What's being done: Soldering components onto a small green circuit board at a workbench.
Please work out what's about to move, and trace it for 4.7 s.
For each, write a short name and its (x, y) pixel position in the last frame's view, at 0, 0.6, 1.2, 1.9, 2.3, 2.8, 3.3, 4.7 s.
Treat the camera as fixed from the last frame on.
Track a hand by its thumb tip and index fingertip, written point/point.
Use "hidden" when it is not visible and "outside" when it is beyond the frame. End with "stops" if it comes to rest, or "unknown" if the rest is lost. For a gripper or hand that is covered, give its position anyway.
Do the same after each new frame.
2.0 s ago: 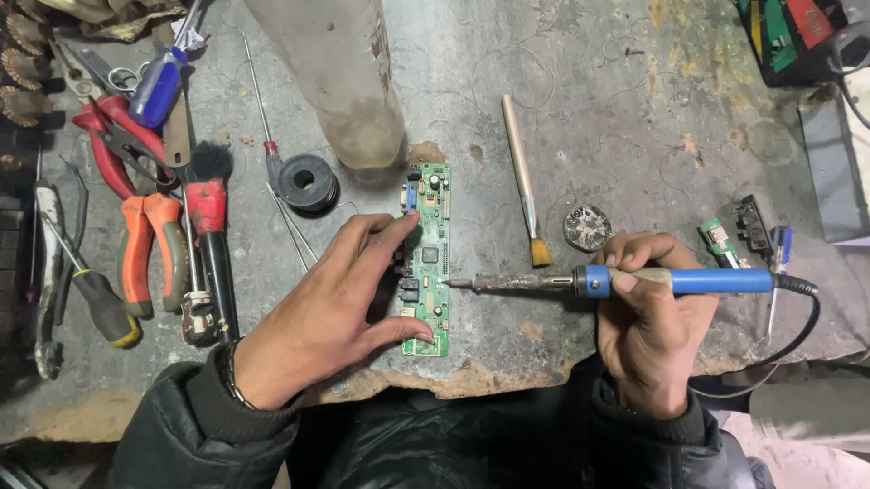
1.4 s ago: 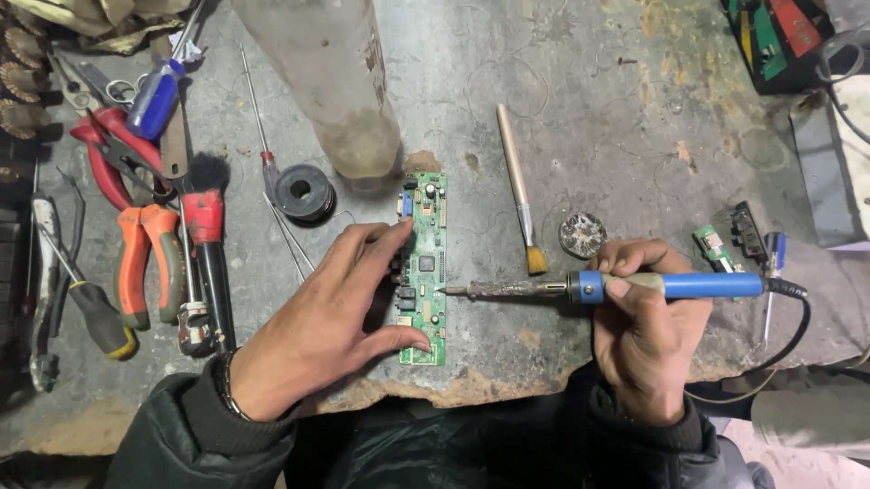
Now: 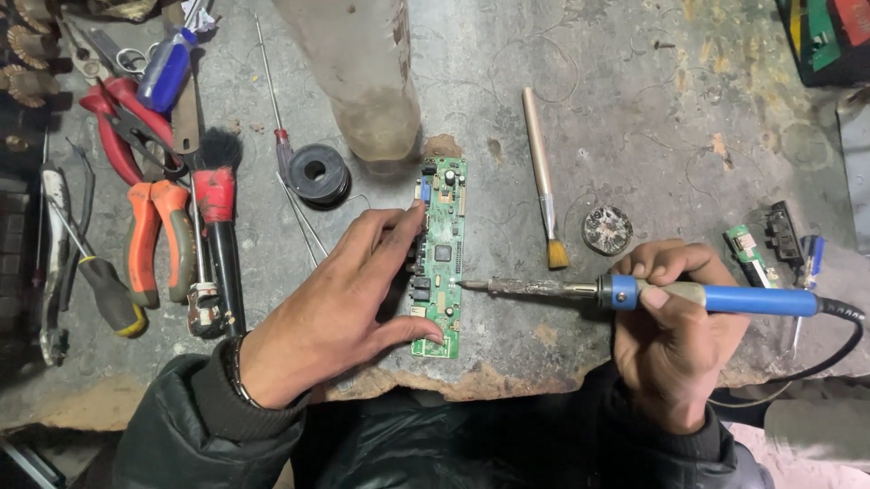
blue-handled soldering iron: (624, 292) (615, 290) (614, 290) (813, 317) (755, 312) (655, 288) (612, 294) (607, 293)
right hand: (642, 295)/(660, 285) (633, 294)/(651, 282) (637, 300)/(653, 286) (844, 350)/outside (783, 328)/(820, 335) (675, 324)/(700, 298) (637, 305)/(648, 286) (631, 303)/(644, 283)

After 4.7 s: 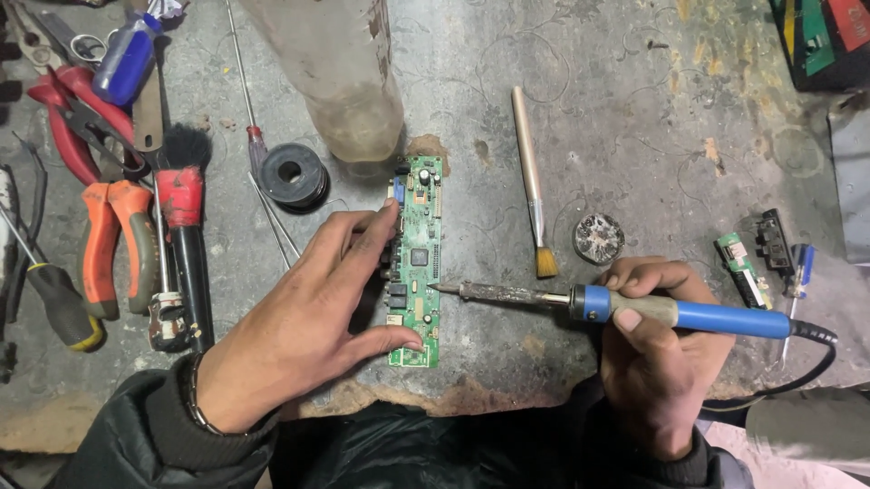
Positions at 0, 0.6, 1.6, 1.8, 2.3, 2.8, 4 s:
right hand: (620, 316)/(633, 294) (622, 318)/(633, 296) (627, 321)/(635, 298) (623, 319)/(634, 296) (624, 322)/(632, 300) (623, 321)/(634, 299) (629, 301)/(631, 282)

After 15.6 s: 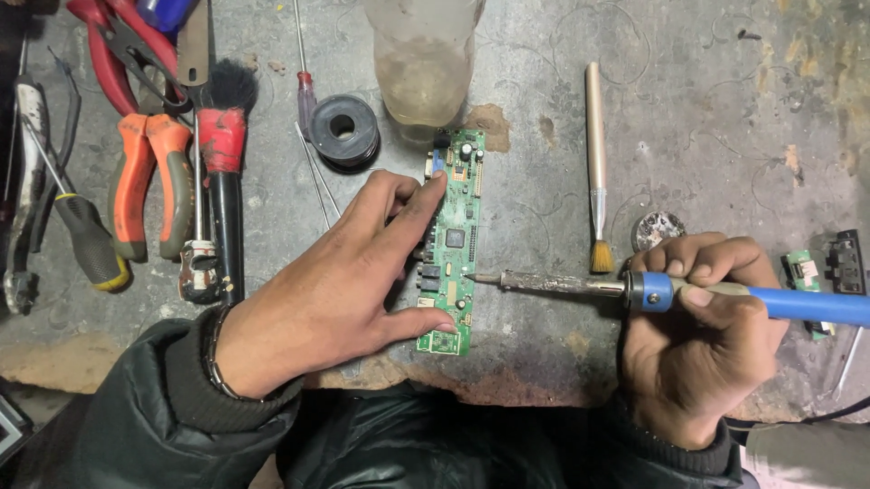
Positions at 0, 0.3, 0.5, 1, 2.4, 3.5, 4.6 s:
right hand: (695, 304)/(702, 295) (708, 301)/(712, 293) (716, 298)/(717, 293) (697, 310)/(704, 300) (694, 308)/(705, 296) (694, 312)/(703, 303) (702, 311)/(709, 308)

